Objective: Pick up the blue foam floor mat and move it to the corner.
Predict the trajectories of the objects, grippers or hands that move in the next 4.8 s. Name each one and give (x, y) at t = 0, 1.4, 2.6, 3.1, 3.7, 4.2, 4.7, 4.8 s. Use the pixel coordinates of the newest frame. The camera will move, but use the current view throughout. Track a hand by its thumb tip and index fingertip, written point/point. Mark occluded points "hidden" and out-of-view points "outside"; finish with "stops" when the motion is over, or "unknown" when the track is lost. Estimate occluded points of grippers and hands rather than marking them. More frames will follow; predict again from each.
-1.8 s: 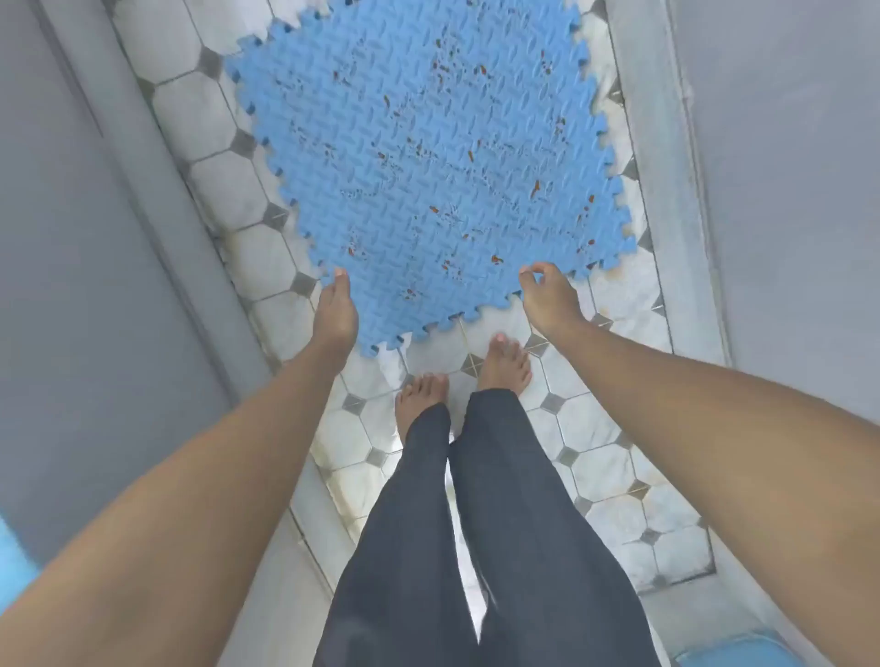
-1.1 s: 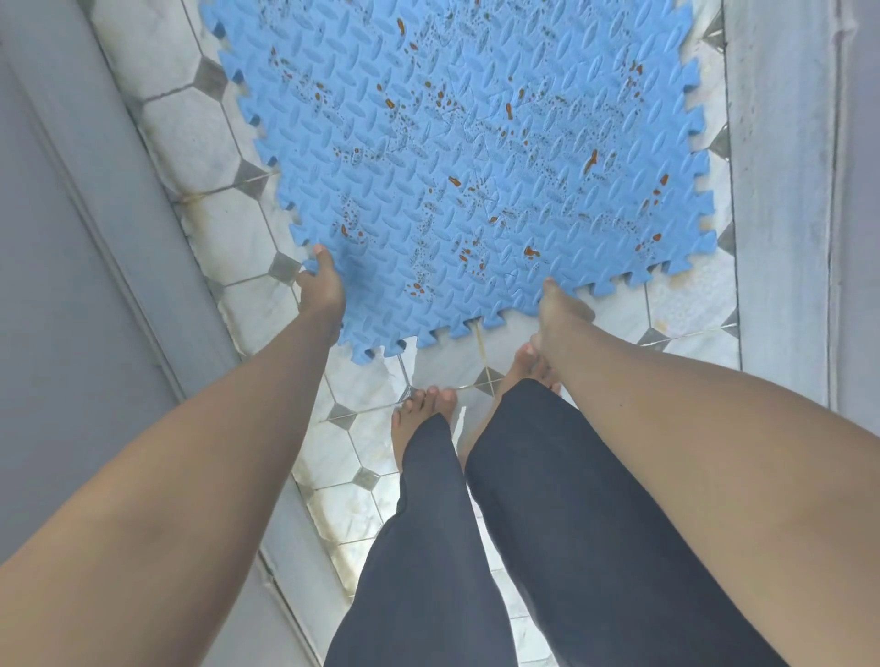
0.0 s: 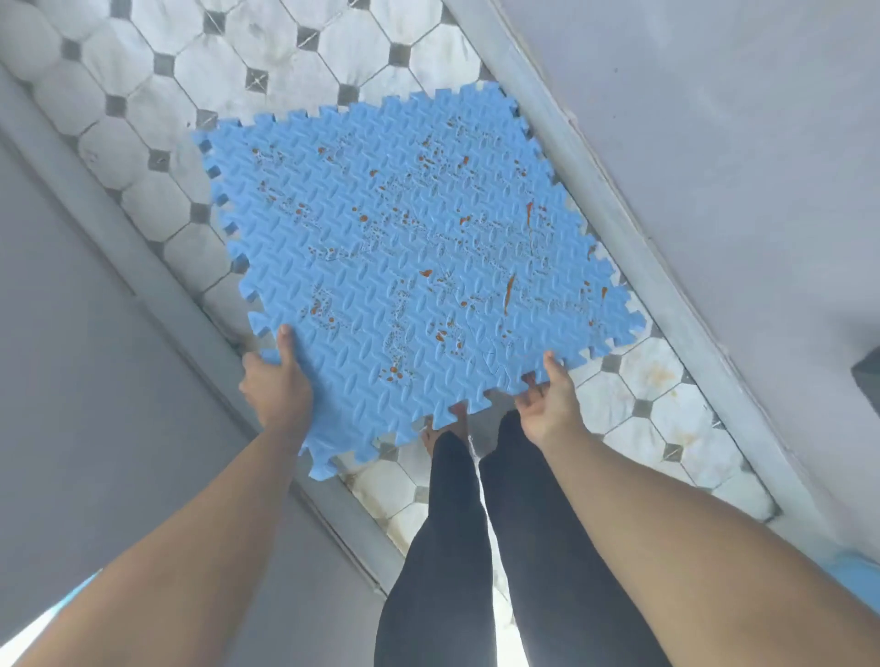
blue foam floor mat: (413, 261) outside outside outside outside outside (639, 657) (639, 657)
left hand: (282, 328)/(274, 359) outside/(820, 636) outside outside outside outside outside outside
right hand: (537, 350)/(537, 356) outside outside outside outside outside outside outside

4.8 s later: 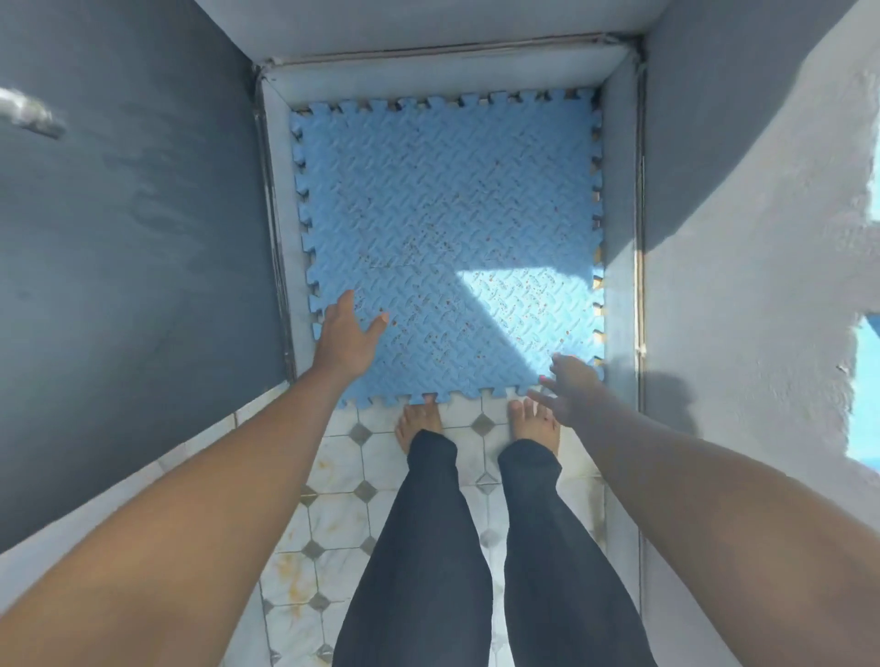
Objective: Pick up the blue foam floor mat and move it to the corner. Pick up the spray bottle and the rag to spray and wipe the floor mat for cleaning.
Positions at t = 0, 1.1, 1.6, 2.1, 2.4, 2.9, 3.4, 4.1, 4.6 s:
purple spray bottle with blue nozzle: hidden hidden hidden (399, 290) (405, 311) (429, 344) (428, 345) (416, 355) (371, 362)
gray and green rag: hidden hidden hidden (617, 245) (599, 282) (593, 287) (598, 286) (601, 300) (579, 298)

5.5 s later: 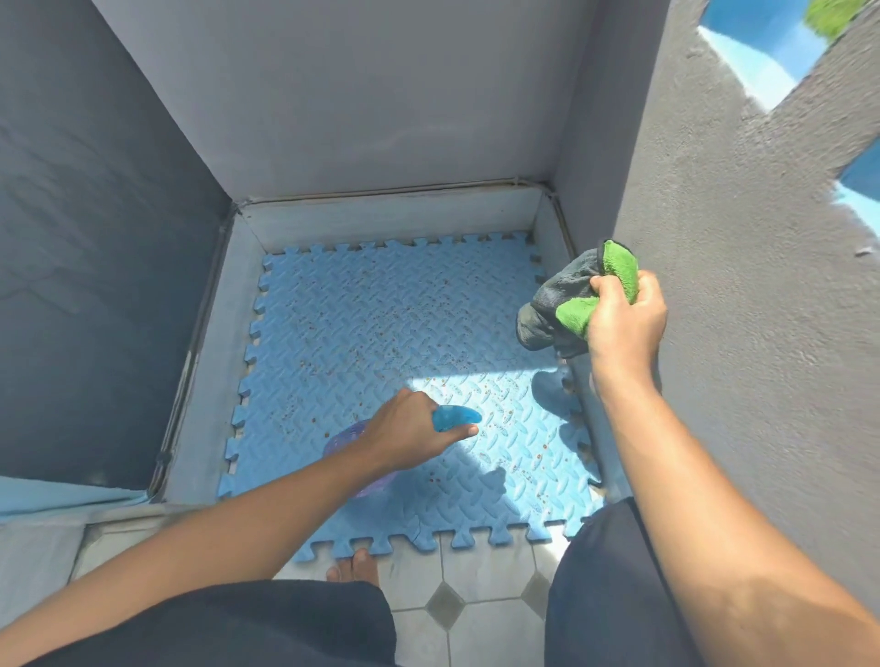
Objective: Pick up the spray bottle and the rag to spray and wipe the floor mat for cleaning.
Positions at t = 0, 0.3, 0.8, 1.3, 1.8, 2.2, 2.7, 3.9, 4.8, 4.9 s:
purple spray bottle with blue nozzle: (378, 447) (335, 446) (187, 549) (103, 617) (78, 567) (94, 569) (106, 575) stops
gray and green rag: (572, 300) (554, 302) (379, 321) (302, 357) (250, 432) (265, 442) (322, 433) (433, 419) (551, 437) (523, 424)
left hand: (475, 426)/(422, 437) (440, 424)/(382, 432) (260, 442)/(217, 493) (86, 512)/(90, 568) outside/(21, 532) (25, 546)/(46, 554) (178, 542)/(103, 600) (324, 446)/(310, 416) (334, 444)/(318, 415) (334, 444)/(318, 415)
right hand: (598, 277)/(602, 280) (575, 279)/(581, 287) (400, 299)/(405, 302) (311, 336)/(321, 339) (277, 415)/(273, 409) (257, 463)/(255, 420) (329, 449)/(324, 433) (427, 454)/(424, 428) (530, 465)/(570, 450) (488, 456)/(510, 420)

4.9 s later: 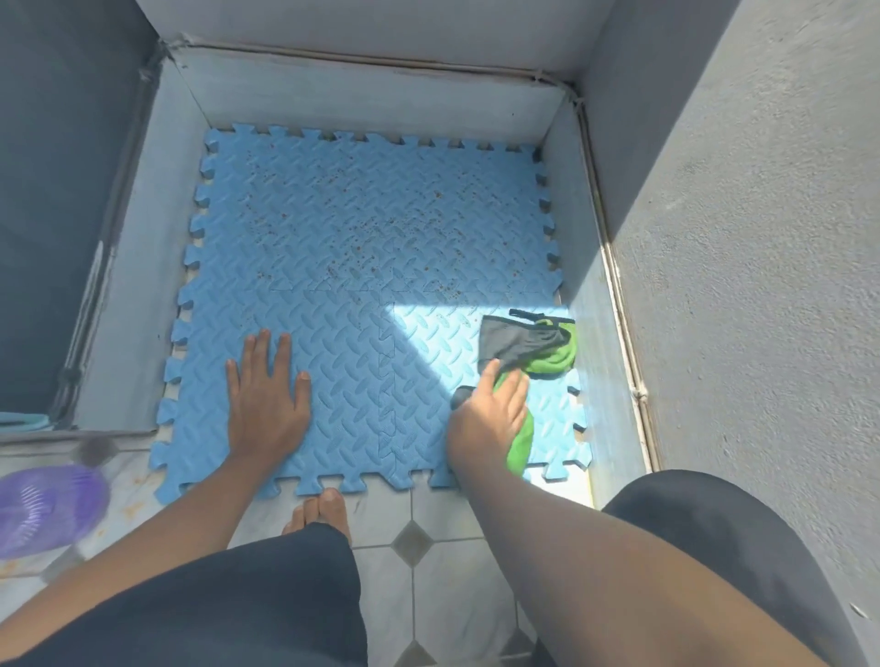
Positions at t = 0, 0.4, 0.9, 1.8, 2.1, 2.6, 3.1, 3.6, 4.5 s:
gray and green rag: (516, 369) (513, 313) (342, 352) (277, 266) (233, 300) (245, 159) (454, 201) (336, 192) (362, 192)
left hand: (299, 375)/(279, 339) (271, 379)/(236, 345) (245, 380)/(208, 347) (223, 384)/(189, 360) (222, 386)/(191, 366) (222, 385)/(203, 356) (275, 256)/(249, 231) (265, 258)/(242, 232) (266, 258)/(243, 233)
right hand: (473, 399)/(501, 363) (518, 346)/(539, 313) (350, 407)/(332, 373) (283, 298)/(266, 280) (258, 347)/(222, 338) (257, 193)/(240, 175) (480, 219)/(473, 209) (350, 236)/(332, 215) (378, 236)/(364, 215)

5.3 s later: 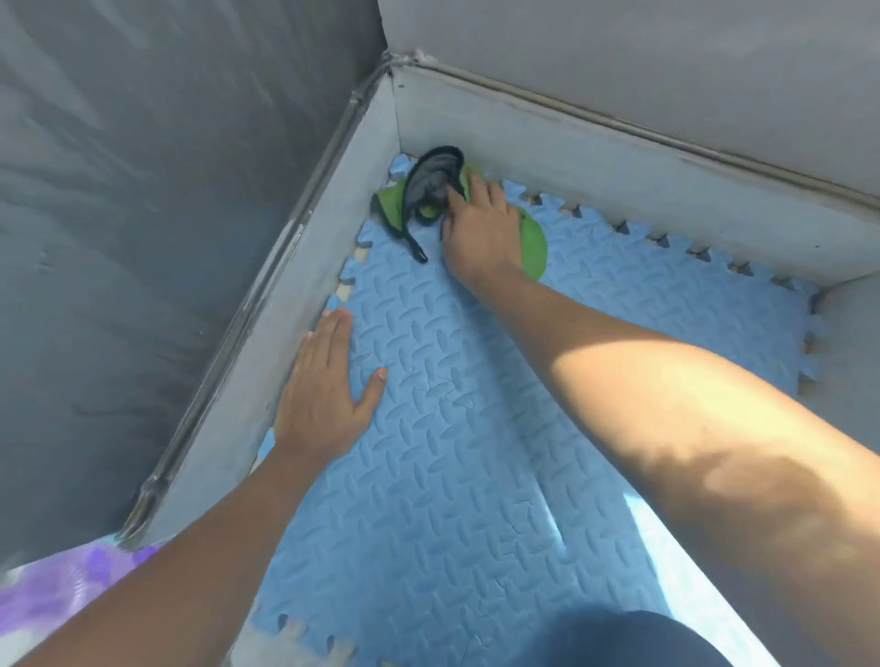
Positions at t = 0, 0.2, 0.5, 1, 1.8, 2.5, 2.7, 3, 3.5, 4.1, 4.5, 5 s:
gray and green rag: (451, 206) (413, 194) (536, 238) (692, 356) (465, 194) hidden hidden hidden outside (458, 308) (664, 337) (479, 433)
right hand: (451, 221)/(451, 193) (411, 207)/(405, 177) (552, 267)/(549, 246) (652, 405)/(656, 380) outside unknown

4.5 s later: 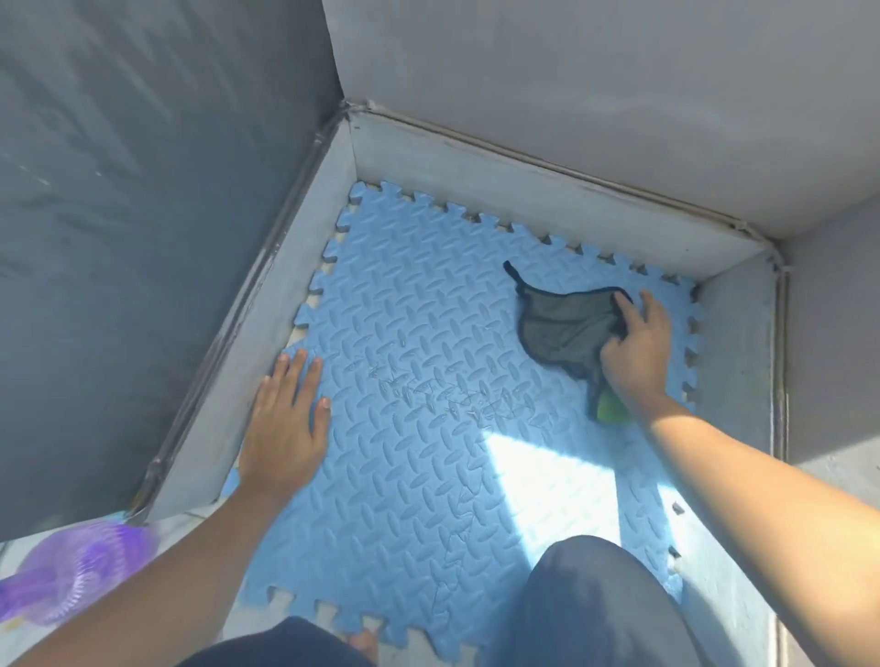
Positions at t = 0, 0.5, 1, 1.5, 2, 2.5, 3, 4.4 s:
gray and green rag: (577, 337) (432, 424) (573, 291) (480, 424) (443, 331) (616, 307) (398, 276) (432, 315)
left hand: (321, 401)/(311, 361) (316, 403)/(308, 366) (316, 403)/(308, 367) (307, 403)/(300, 366) (307, 404)/(301, 369) (307, 405)/(301, 369) (311, 404)/(303, 368) (243, 412)/(256, 386)
right hand: (620, 348)/(619, 306) (442, 446)/(427, 408) (569, 297)/(577, 265) (512, 433)/(498, 417) (433, 355)/(426, 327) (623, 324)/(632, 304) (415, 273)/(407, 254) (437, 321)/(434, 300)

